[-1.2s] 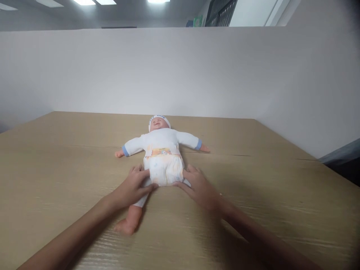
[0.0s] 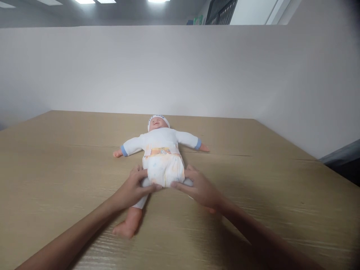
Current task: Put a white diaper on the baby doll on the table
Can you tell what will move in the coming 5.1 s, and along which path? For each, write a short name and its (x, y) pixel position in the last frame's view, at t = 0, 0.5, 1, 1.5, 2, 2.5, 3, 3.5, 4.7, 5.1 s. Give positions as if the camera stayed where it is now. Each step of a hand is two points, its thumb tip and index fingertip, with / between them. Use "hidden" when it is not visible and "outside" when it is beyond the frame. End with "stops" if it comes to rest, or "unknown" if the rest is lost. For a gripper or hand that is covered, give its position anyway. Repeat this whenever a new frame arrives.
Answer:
left hand: (160, 185)/(158, 183) (159, 181)/(158, 180) (160, 178)/(163, 172) (158, 171)/(165, 171) (159, 176)/(162, 173) (158, 184)/(157, 179) (156, 183)/(155, 182) (153, 190)/(154, 182) (153, 190)/(157, 181) (153, 188)/(157, 179)
right hand: (171, 183)/(177, 186) (173, 179)/(172, 181) (172, 176)/(169, 173) (173, 171)/(170, 174) (172, 178)/(171, 174) (173, 180)/(181, 182) (172, 179)/(185, 186) (174, 188)/(180, 186) stops

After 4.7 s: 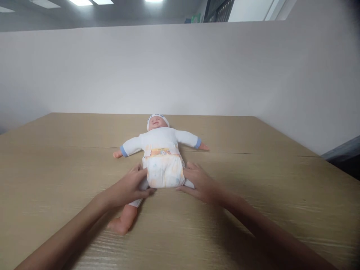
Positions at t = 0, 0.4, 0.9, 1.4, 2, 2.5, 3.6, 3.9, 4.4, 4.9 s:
left hand: (154, 190)/(157, 180) (153, 187)/(157, 179) (152, 187)/(159, 176) (156, 184)/(156, 183) (159, 182)/(159, 181) (158, 178)/(159, 178) (153, 168)/(153, 181) (154, 166)/(152, 181) (161, 179)/(157, 182) (158, 184)/(156, 181)
right hand: (176, 188)/(181, 184) (176, 187)/(181, 185) (177, 184)/(181, 183) (174, 186)/(178, 186) (175, 181)/(179, 182) (176, 178)/(176, 176) (179, 170)/(182, 180) (179, 169)/(182, 180) (176, 183)/(180, 180) (176, 181)/(182, 181)

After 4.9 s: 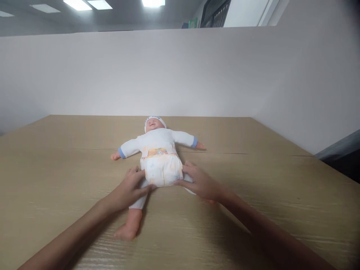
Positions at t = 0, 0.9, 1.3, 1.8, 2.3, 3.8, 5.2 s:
left hand: (155, 185)/(153, 182) (151, 188)/(153, 182) (147, 189)/(149, 184) (150, 189)/(152, 181) (152, 189)/(152, 182) (151, 179)/(152, 172) (136, 151)/(129, 147)
right hand: (172, 181)/(179, 182) (173, 180)/(177, 179) (175, 187)/(176, 180) (175, 187)/(176, 181) (172, 192)/(176, 185) (175, 179)/(171, 168) (180, 151)/(183, 143)

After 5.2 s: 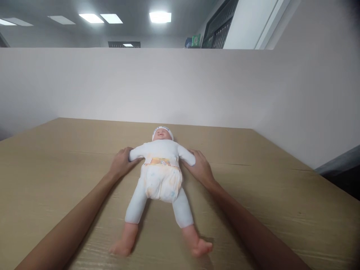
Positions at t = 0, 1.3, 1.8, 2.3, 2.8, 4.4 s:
baby doll in white outfit: (162, 154) outside outside outside outside outside
white diaper with orange print: (163, 181) (163, 181) (163, 181) outside outside outside
right hand: (184, 160)/(187, 152) outside outside outside outside outside

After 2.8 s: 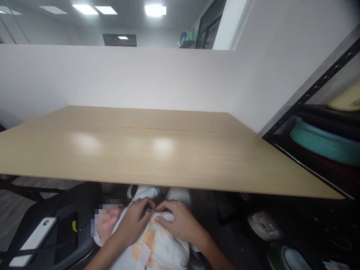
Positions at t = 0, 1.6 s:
baby doll in white outfit: (132, 236) (129, 227)
white diaper with orange print: (163, 247) (164, 232)
left hand: (149, 210)/(155, 210) (155, 204)/(154, 210)
right hand: (158, 219)/(155, 212) (135, 254)/(140, 225)

